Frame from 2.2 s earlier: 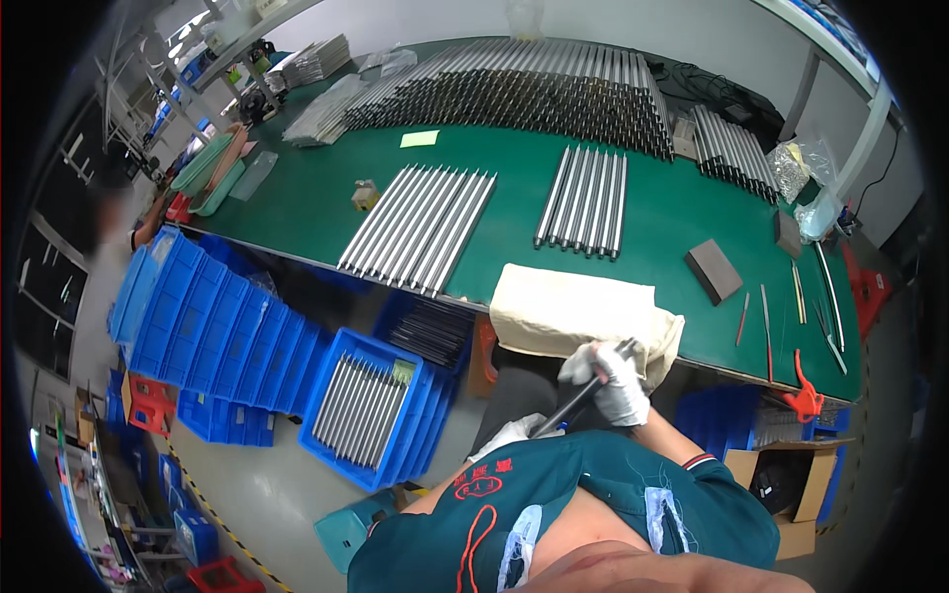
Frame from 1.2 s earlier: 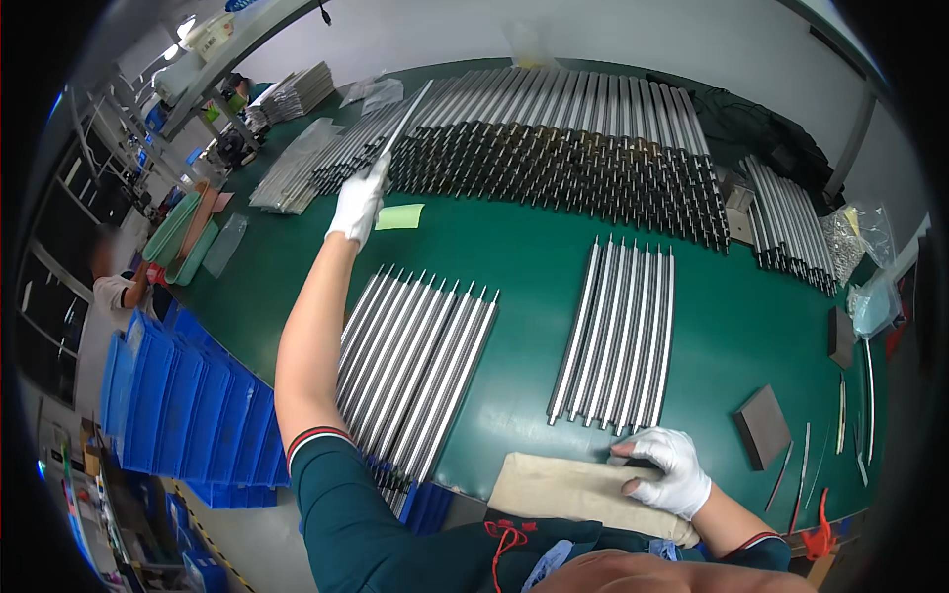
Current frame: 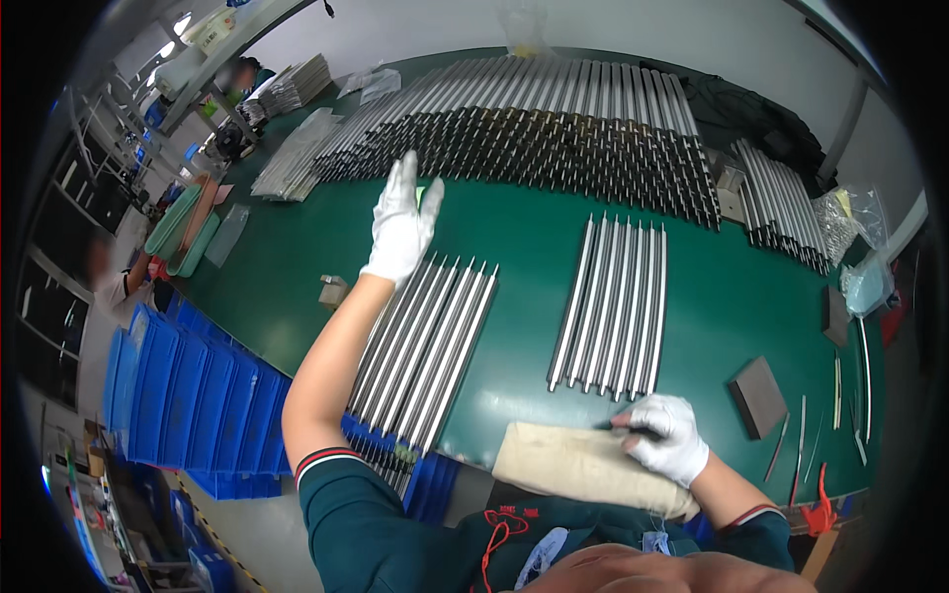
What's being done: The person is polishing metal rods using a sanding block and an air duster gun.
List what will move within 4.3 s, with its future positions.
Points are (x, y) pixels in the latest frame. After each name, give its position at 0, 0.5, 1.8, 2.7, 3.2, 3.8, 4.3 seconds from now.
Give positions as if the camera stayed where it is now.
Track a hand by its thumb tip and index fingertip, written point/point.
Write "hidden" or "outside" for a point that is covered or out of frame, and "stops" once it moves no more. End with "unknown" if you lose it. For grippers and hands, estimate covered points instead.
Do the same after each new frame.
silver metal rod: (660, 313) (660, 302) (615, 492) stops
left hand: (439, 188)/(406, 156) (447, 503)/(438, 467) (620, 421)/(605, 399) (627, 470)/(625, 462) stops
right hand: (620, 442)/(620, 424) (655, 359)/(668, 332) (611, 521)/(600, 540) (623, 516)/(596, 540) (628, 510)/(598, 536) (625, 511)/(596, 534) (623, 511)/(592, 531)

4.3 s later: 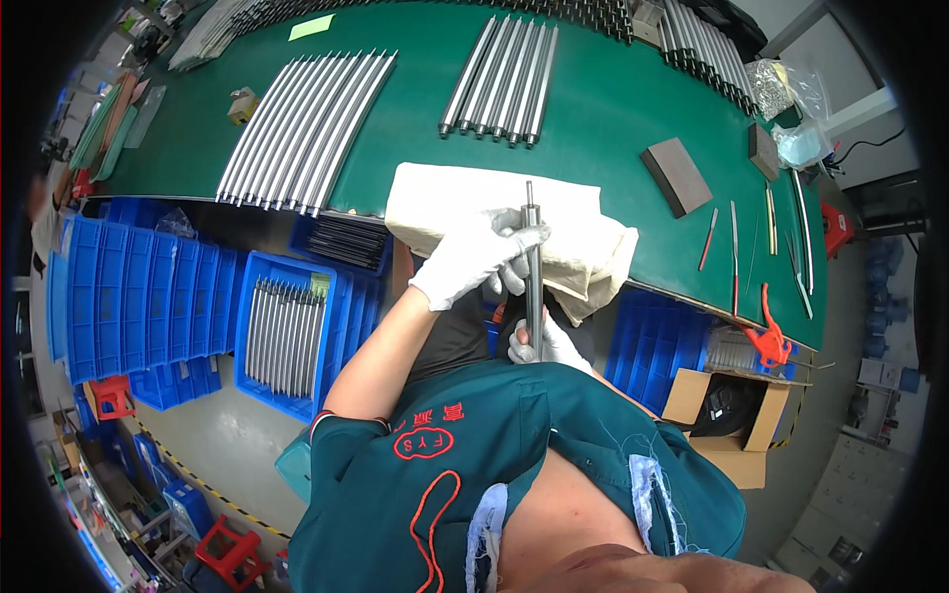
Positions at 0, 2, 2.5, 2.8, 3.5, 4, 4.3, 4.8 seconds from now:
silver metal rod: (534, 279) (496, 346) (498, 289) (519, 275) (522, 281) stops
dark gray sanding block: (676, 176) (676, 176) (676, 176) (676, 176) (676, 176) (676, 176) (676, 176) (647, 179)
left hand: (543, 230)/(544, 233) (505, 361)/(505, 343) (437, 224)/(422, 217) (525, 250)/(548, 277) (526, 252)/(540, 275) (532, 253)/(545, 277) (525, 247)/(546, 271) (519, 248)/(550, 279)
right hand: (549, 308)/(518, 334) (557, 294)/(519, 305) (518, 360)/(529, 364) (499, 350)/(497, 346) (538, 329)/(512, 346) (536, 326)/(505, 342) (657, 224)/(644, 202) (682, 174)/(659, 151)

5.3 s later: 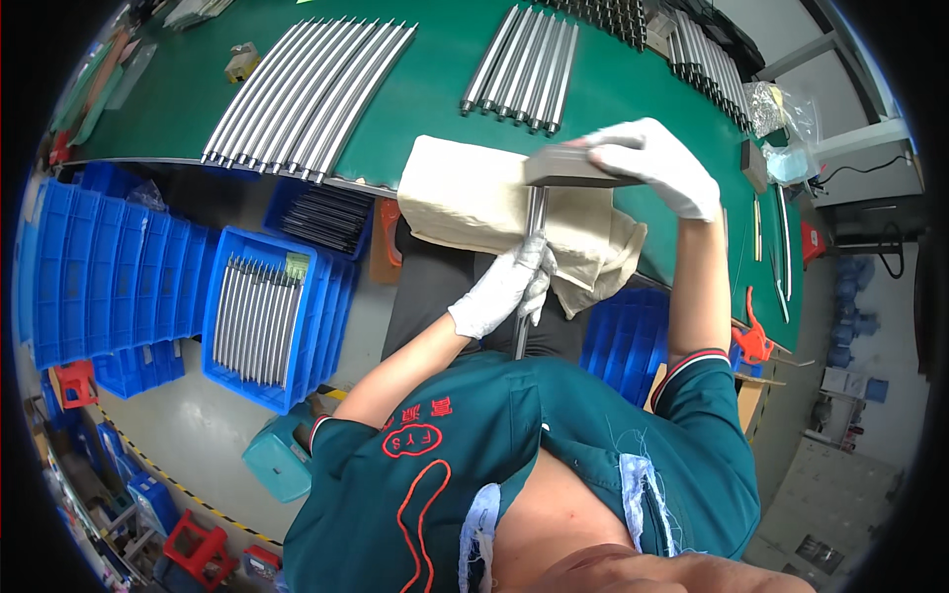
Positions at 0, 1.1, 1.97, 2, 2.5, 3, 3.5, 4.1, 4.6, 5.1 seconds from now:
dark gray sanding block: (578, 166) (533, 180) (671, 193) (671, 193) (671, 193) (669, 187) (614, 188) (533, 183) (550, 181) (597, 178)
left hand: (535, 234)/(554, 272) (558, 249)/(549, 270) (562, 255)/(551, 264) (561, 255)/(550, 263) (561, 253)/(551, 264) (552, 240)/(561, 275) (547, 238)/(561, 282) (559, 243)/(559, 281) (568, 244)/(557, 277) (572, 272)/(562, 279)
right hand: (592, 157)/(572, 148) (533, 182)/(532, 164) (535, 327)/(507, 327) (529, 328)/(502, 328) (535, 320)/(499, 323) (661, 209)/(680, 169) (634, 196)/(614, 166) (531, 190)/(534, 165) (549, 189)/(548, 166) (603, 172)/(592, 159)

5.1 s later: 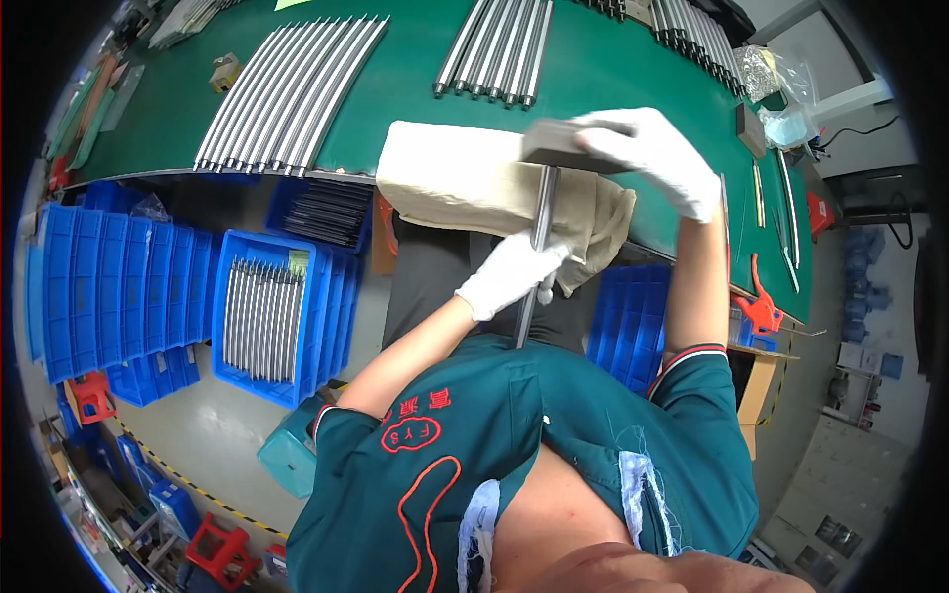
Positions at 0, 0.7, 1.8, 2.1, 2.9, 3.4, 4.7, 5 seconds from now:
silver metal rod: (537, 252) (536, 256) (527, 249) (531, 250) (521, 256) (524, 252) (389, 324) (387, 328)
dark gray sanding block: (578, 147) (533, 166) (597, 154) (663, 155) stops
left hand: (565, 247)/(557, 255) (568, 247)/(558, 252) (559, 240)/(543, 245) (557, 238)/(545, 248) (530, 258)/(531, 234) (545, 227)/(543, 244) (405, 334)/(403, 327) (416, 333)/(406, 323)
right hand: (580, 138)/(573, 128) (536, 170)/(535, 146) (593, 166)/(588, 143) (650, 167)/(672, 145) (537, 294)/(496, 301) (537, 287)/(494, 298) (393, 336)/(387, 328) (392, 335)/(384, 323)

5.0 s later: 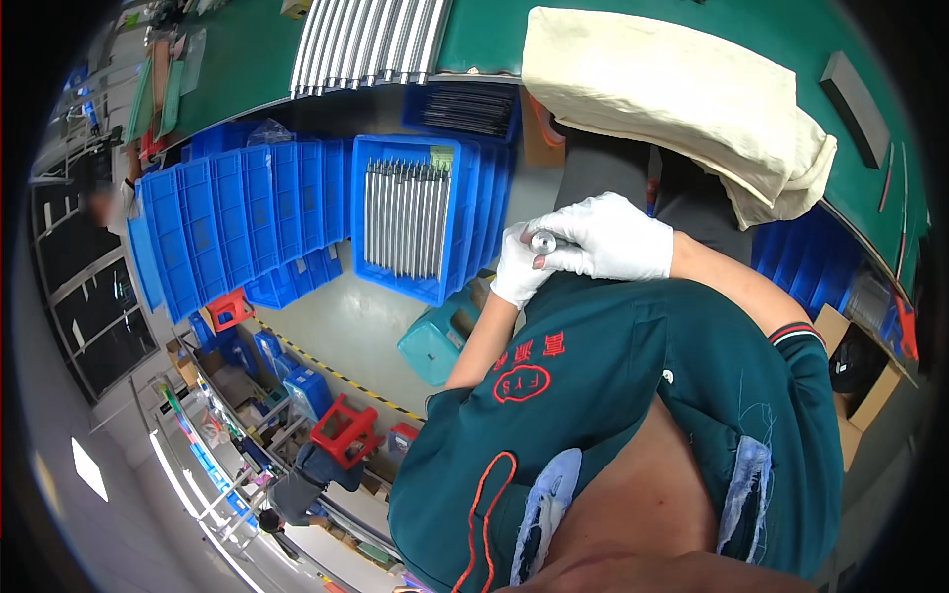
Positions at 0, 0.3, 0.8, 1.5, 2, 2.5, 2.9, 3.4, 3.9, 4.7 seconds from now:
silver metal rod: (541, 245) (545, 251) (554, 248) (587, 224) (590, 217) (622, 235) (611, 219) (640, 204) (651, 182) (604, 152)
dark gray sanding block: (856, 108) (856, 108) (856, 108) (855, 93) (724, 208) (718, 220) (709, 244) (713, 194) (738, 195) (706, 200)
left hand: (573, 249)/(562, 235) (574, 254)/(555, 232) (567, 240)/(558, 229) (647, 188)/(636, 213) (636, 198)/(635, 196) (649, 237)/(650, 217) (651, 221)/(654, 194) (662, 205)/(658, 172) (665, 196)/(655, 159) (643, 143)/(639, 111)
right hand: (546, 261)/(538, 242) (552, 266)/(544, 245) (564, 268)/(545, 236) unknown

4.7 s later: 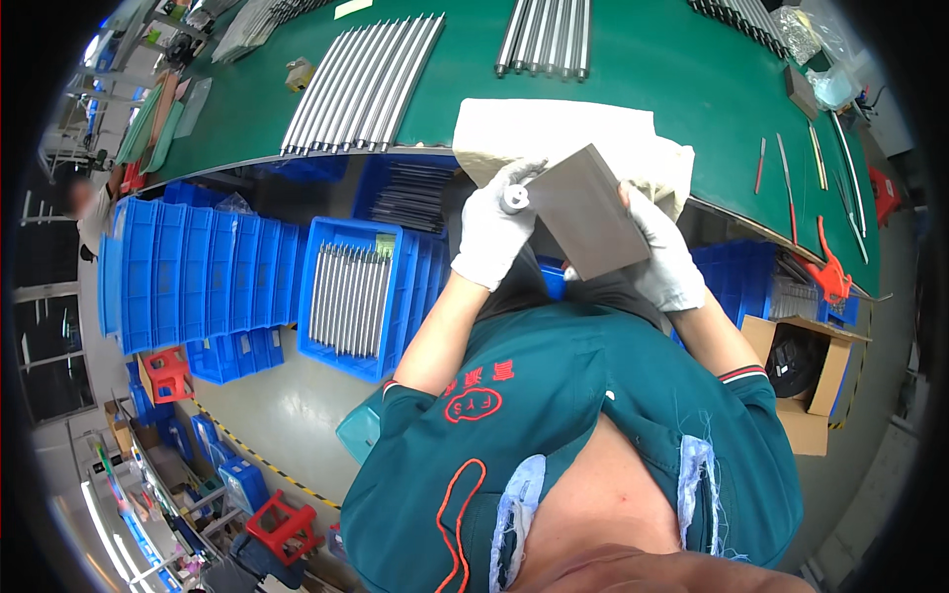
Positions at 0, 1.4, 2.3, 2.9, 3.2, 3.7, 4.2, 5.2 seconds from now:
silver metal rod: (513, 200) (551, 199) (553, 198) (561, 187) (515, 179) (515, 243) (493, 203) (495, 271)
dark gray sanding block: (587, 211) (589, 161) (592, 165) (605, 163) (624, 214) (718, 111) stops
red air duster gun: (829, 276) (829, 276) (829, 276) (829, 276) (829, 276) (829, 276) (829, 276) (609, 298)
left hand: (542, 190)/(537, 166) (569, 204)/(562, 185) (570, 207)/(566, 178) (577, 194)/(563, 164) (534, 163)/(519, 157) (539, 216)/(548, 197) (531, 184)/(535, 190) (512, 264)/(498, 270)
right hand: (628, 181)/(589, 175) (637, 143)/(601, 139) (642, 152)/(599, 150) (656, 157)/(602, 145) (645, 221)/(639, 175) (714, 111)/(735, 88) (719, 263)/(705, 264) (608, 316)/(606, 307)

